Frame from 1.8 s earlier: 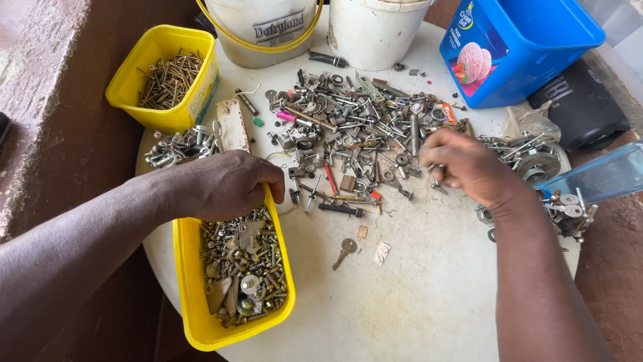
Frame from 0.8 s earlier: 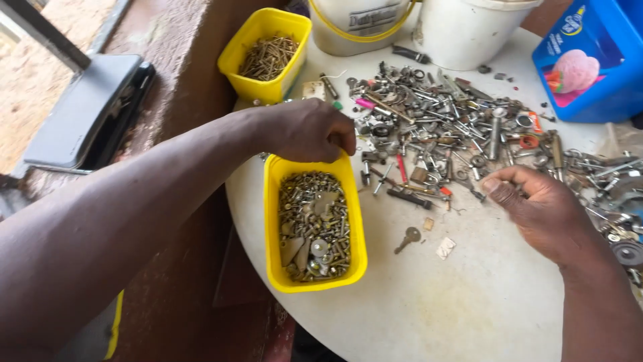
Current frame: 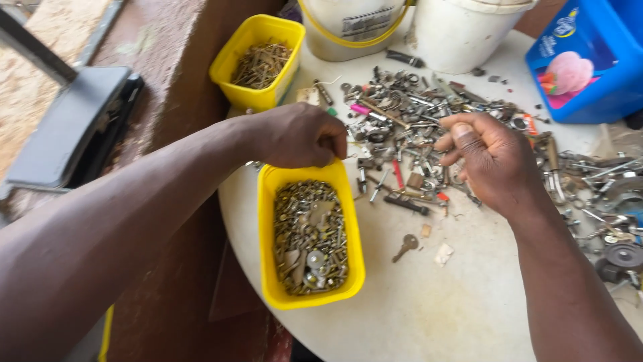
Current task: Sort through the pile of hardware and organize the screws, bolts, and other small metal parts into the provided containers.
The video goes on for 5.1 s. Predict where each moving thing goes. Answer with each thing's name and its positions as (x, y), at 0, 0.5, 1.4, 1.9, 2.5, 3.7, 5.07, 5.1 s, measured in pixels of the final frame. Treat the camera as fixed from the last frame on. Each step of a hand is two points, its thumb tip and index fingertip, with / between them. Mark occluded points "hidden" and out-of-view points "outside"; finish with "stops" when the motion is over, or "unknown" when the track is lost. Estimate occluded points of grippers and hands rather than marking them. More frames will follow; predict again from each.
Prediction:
left hand: (327, 154)/(341, 158) (338, 155)/(345, 158) (333, 147)/(342, 151) (334, 148)/(343, 154) (326, 144)/(338, 150) (329, 146)/(334, 149) (344, 148)/(364, 158) (351, 151)/(371, 160)
right hand: (455, 129)/(440, 128) (444, 180)/(432, 175) (421, 150)/(423, 151) (431, 146)/(434, 141) (475, 150)/(473, 145) (359, 190)/(353, 179) (506, 151)/(482, 130) (518, 147)/(495, 123)

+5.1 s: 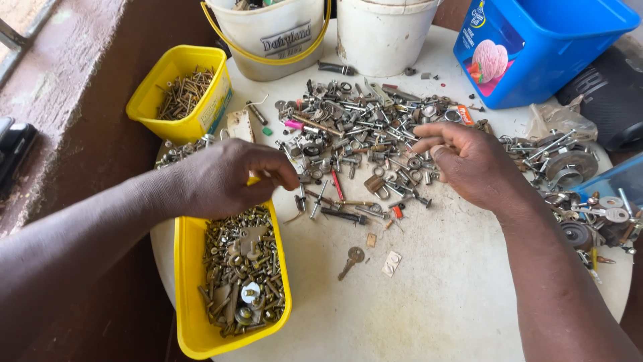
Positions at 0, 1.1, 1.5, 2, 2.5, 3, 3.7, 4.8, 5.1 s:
long brass bolt: (316, 126) (316, 126) (316, 126) (316, 126) (316, 126) (316, 126) (316, 126) (326, 143) (333, 145)
left hand: (275, 182)/(299, 187) (317, 241)/(318, 230) (318, 245)/(316, 233) (319, 245)/(314, 235) (318, 248)/(313, 238) stops
right hand: (438, 153)/(417, 133) (405, 162)/(377, 127) (387, 176)/(363, 147) (401, 162)/(374, 129) (336, 171)/(301, 148) (362, 169)/(335, 135) (356, 167)/(336, 130) (355, 140)/(346, 133) (361, 139)/(354, 134)

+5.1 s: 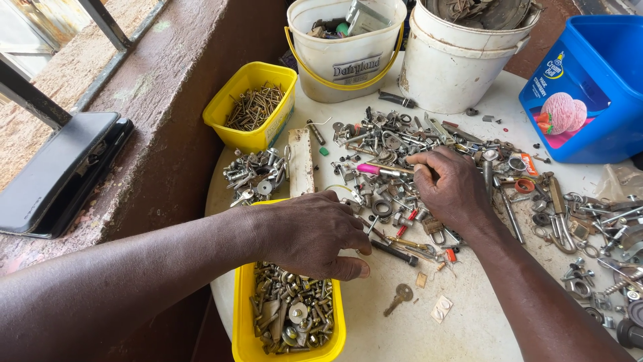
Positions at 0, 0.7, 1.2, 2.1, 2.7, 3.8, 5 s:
pink-capped metal piece: (368, 169) (364, 169) (370, 171) (377, 174) (340, 185) stops
long brass bolt: (390, 168) hidden hidden hidden (368, 189) stops
right hand: (418, 165)/(410, 160) (368, 197)/(341, 179) (375, 191)/(364, 178) (390, 201)/(386, 189) (430, 178)/(418, 168) (418, 200)/(404, 159) (431, 197)/(427, 162)

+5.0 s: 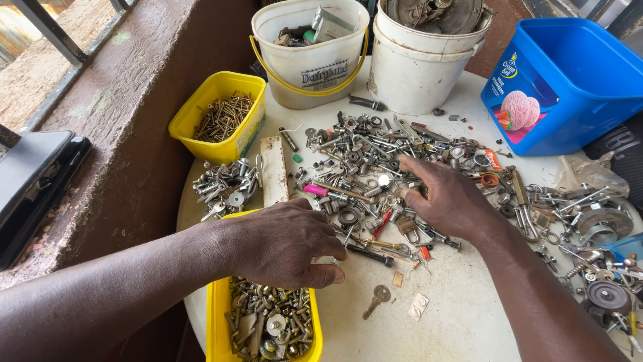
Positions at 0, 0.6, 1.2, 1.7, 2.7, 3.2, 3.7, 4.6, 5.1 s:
thick grey steel bolt: (457, 178) (457, 178) (457, 178) (457, 178) (457, 178) (446, 179) (435, 180) (435, 188) (435, 188)
right hand: (405, 193)/(400, 159) (420, 194)/(408, 177) (392, 224)/(372, 196) (373, 215)/(373, 178) (473, 184)/(449, 147) (454, 176)/(442, 137) (439, 191)/(424, 177) (444, 186)/(432, 141) (480, 187)/(452, 162)

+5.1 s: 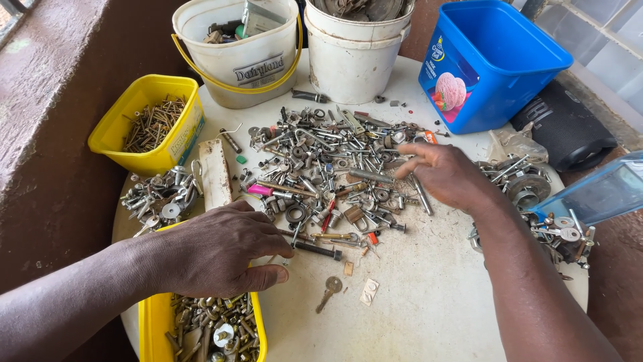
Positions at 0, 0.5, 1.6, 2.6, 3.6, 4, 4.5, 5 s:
left hand: (287, 278)/(290, 259) (285, 279)/(291, 257) (283, 227)/(290, 211) (270, 214)/(271, 204) (265, 216)/(268, 210) stops
right hand: (422, 171)/(396, 149) (459, 147)/(445, 123) (440, 154)/(431, 120) (371, 159)/(370, 126) (328, 191)/(316, 174) (324, 201)/(317, 185) (322, 201)/(319, 185) (323, 199)/(328, 182)

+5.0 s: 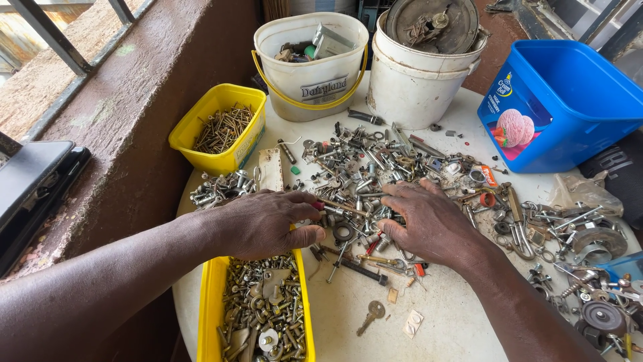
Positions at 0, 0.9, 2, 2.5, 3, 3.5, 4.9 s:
left hand: (326, 228)/(323, 220) (328, 225)/(323, 218) (324, 225)/(322, 217) (325, 224)/(323, 215) (319, 219)/(319, 219) (315, 220)/(311, 227) (318, 218)/(315, 224)
right hand: (376, 217)/(381, 202) (346, 216)/(365, 184) (363, 234)/(371, 204) (368, 223)/(371, 201) (320, 152)/(320, 155) (328, 162)/(329, 169) (352, 181)/(347, 141)

